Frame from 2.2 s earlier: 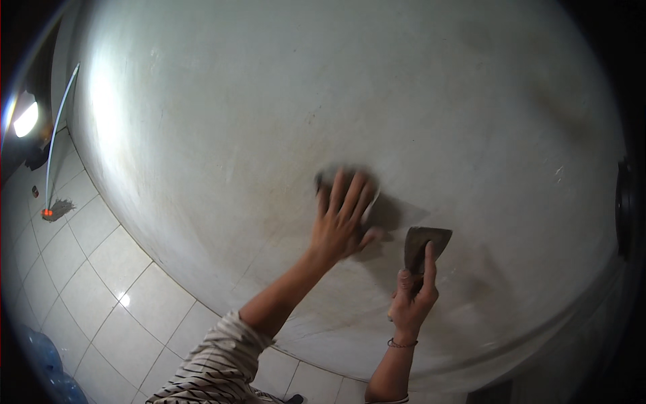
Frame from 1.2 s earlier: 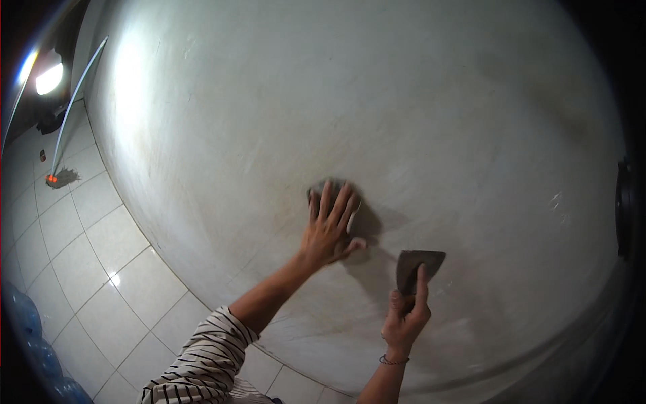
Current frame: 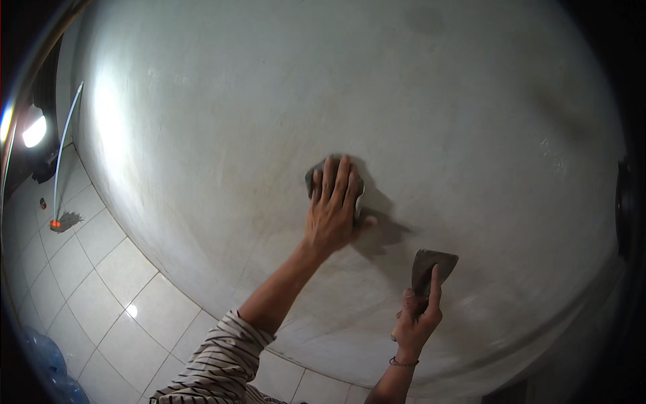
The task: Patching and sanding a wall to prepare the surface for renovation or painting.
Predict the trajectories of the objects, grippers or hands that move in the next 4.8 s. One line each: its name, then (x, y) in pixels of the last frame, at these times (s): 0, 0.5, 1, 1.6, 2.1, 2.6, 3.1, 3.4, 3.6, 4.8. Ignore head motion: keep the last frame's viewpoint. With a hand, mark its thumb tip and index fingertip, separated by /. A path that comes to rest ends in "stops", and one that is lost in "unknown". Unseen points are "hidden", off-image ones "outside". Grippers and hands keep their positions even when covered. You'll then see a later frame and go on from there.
folded gray sandpaper: (334, 181) (335, 200) (332, 201) (339, 174) (345, 186) (358, 152) (353, 185) (352, 191) (355, 174) (336, 180)
metal putty knife: (432, 270) (416, 281) (414, 284) (411, 286) (402, 288) (399, 283) (409, 292) (413, 291) (404, 290) (449, 221)
left hand: (378, 217)/(351, 167) (370, 220)/(349, 194) (355, 217)/(353, 197) (342, 185)/(339, 174) (346, 194)/(347, 191) (358, 173)/(358, 170) (352, 186)/(353, 184) (351, 189)/(353, 186) (353, 180)/(357, 177) (347, 186)/(341, 174)
right hand: (411, 290)/(436, 268) (392, 301)/(420, 278) (390, 303)/(418, 281) (388, 305)/(413, 283) (380, 306)/(406, 284) (375, 305)/(401, 282) (384, 312)/(410, 290) (385, 310)/(412, 289) (380, 310)/(404, 288) (426, 233)/(452, 212)

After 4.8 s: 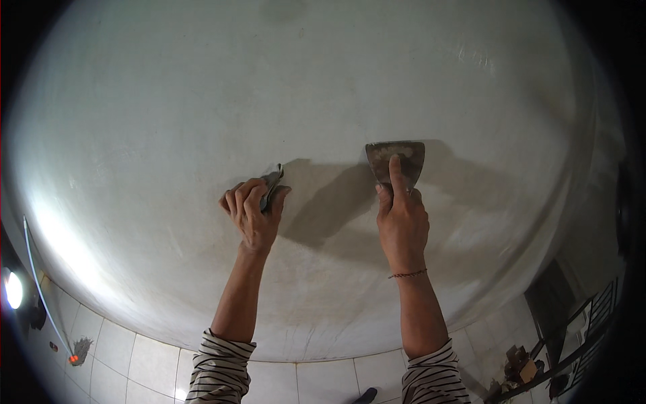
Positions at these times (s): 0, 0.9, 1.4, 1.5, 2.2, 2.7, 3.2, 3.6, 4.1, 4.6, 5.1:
folded gray sandpaper: (268, 185) (260, 177) (264, 167) (262, 170) (260, 166) stops
metal putty knife: (396, 165) (390, 147) (393, 132) (391, 132) (390, 117) (387, 107) (383, 102) (382, 88) (378, 96) (380, 109) (384, 118)
left hand: (282, 184)/(270, 177) (279, 187)/(257, 177) (283, 186)/(264, 172) (281, 185)/(262, 170) (267, 188)/(261, 170) (265, 188)/(260, 172) (254, 181)/(259, 168) stops
right hand: (380, 187)/(394, 155) (376, 171)/(392, 136) (378, 156)/(393, 121) (381, 159)/(395, 127) (377, 139)/(390, 107) (372, 121)/(386, 90) (371, 117)/(385, 87) (369, 114)/(384, 83) (363, 120)/(377, 88) (361, 126)/(374, 92) (367, 140)/(383, 108)

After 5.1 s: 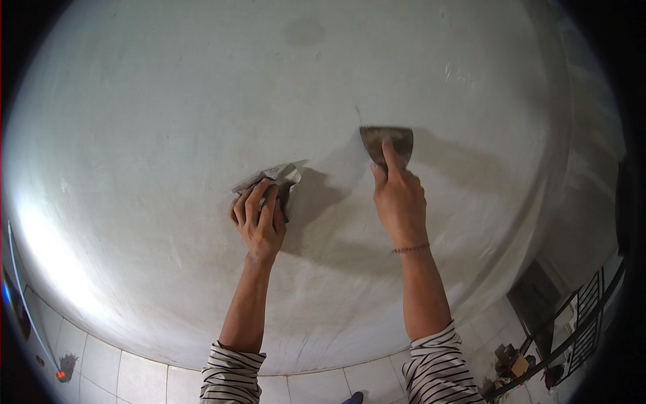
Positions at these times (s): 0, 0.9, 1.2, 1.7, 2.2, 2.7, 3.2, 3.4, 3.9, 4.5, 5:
folded gray sandpaper: (274, 185) (270, 187) (268, 188) (273, 187) (271, 185) (269, 185) (267, 185) (270, 183) (264, 168) (361, 175) (336, 189)
metal putty knife: (388, 148) (383, 156) (384, 168) (388, 167) (384, 157) (383, 157) (383, 157) (386, 150) (409, 215) (430, 217) (415, 230)
right hand: (373, 168)/(387, 140) (372, 180)/(387, 153) (370, 186)/(385, 157) (374, 187)/(388, 160) (373, 179)/(386, 151) unknown

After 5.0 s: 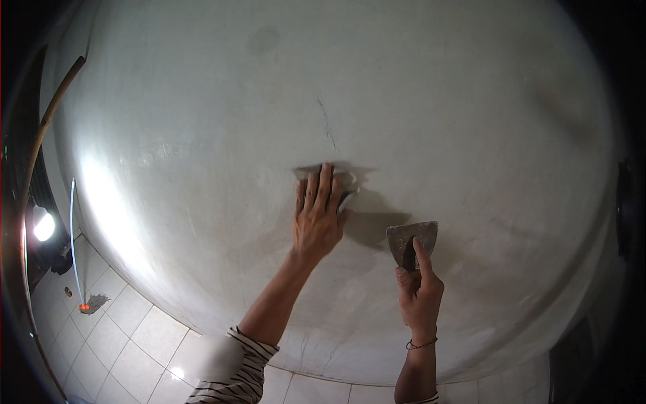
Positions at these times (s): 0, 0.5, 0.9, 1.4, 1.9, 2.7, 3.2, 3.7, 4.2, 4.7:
folded gray sandpaper: (327, 185) (381, 202) (403, 181) (406, 196) (404, 193) (319, 225) (316, 228) (315, 226) (328, 224) (341, 222)
metal putty knife: (412, 244) (430, 266) (441, 271) (445, 271) (444, 282) (403, 239) (460, 234) (460, 233) (460, 233) (457, 228)
left hand: (347, 211)/(333, 176) (400, 234)/(394, 199) (421, 208)/(418, 169) (422, 227)/(421, 190) (415, 222)/(416, 188) (336, 250)/(328, 220) stops
right hand: (400, 272)/(417, 243) (416, 288)/(433, 267) (426, 287)/(442, 268) (430, 289)/(448, 268) (427, 298)/(441, 281) (387, 264)/(411, 238) (443, 246)/(463, 228) stops

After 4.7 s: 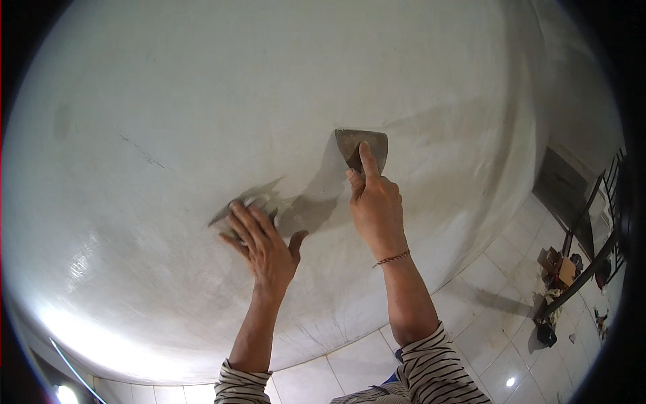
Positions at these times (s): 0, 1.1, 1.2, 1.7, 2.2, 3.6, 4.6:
folded gray sandpaper: (245, 220) hidden hidden (276, 167) hidden hidden (276, 171)
right hand: (354, 176)/(367, 146) (344, 177)/(361, 151) (344, 174)/(360, 147) (342, 172)/(359, 147) (337, 174)/(354, 149) (339, 173)/(357, 148) (352, 174)/(367, 155)

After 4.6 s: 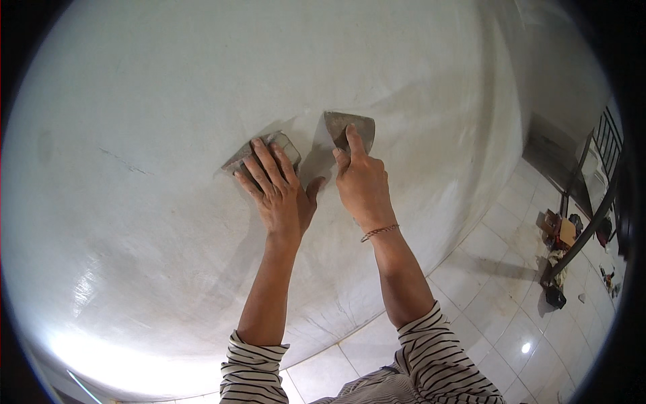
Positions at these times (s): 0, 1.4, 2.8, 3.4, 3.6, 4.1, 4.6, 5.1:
folded gray sandpaper: (264, 158) (262, 154) (263, 155) (264, 155) (265, 155) (289, 146) stops
metal putty knife: (349, 133) (342, 133) (343, 126) (346, 137) (345, 134) (354, 120) (357, 121) (354, 125)
right hand: (341, 150)/(354, 130) (332, 156)/(346, 135) (333, 148)/(346, 128) (332, 149)/(345, 130) (330, 150)/(342, 125) (344, 134)/(357, 113) (346, 137)/(360, 116) (343, 141)/(355, 121)

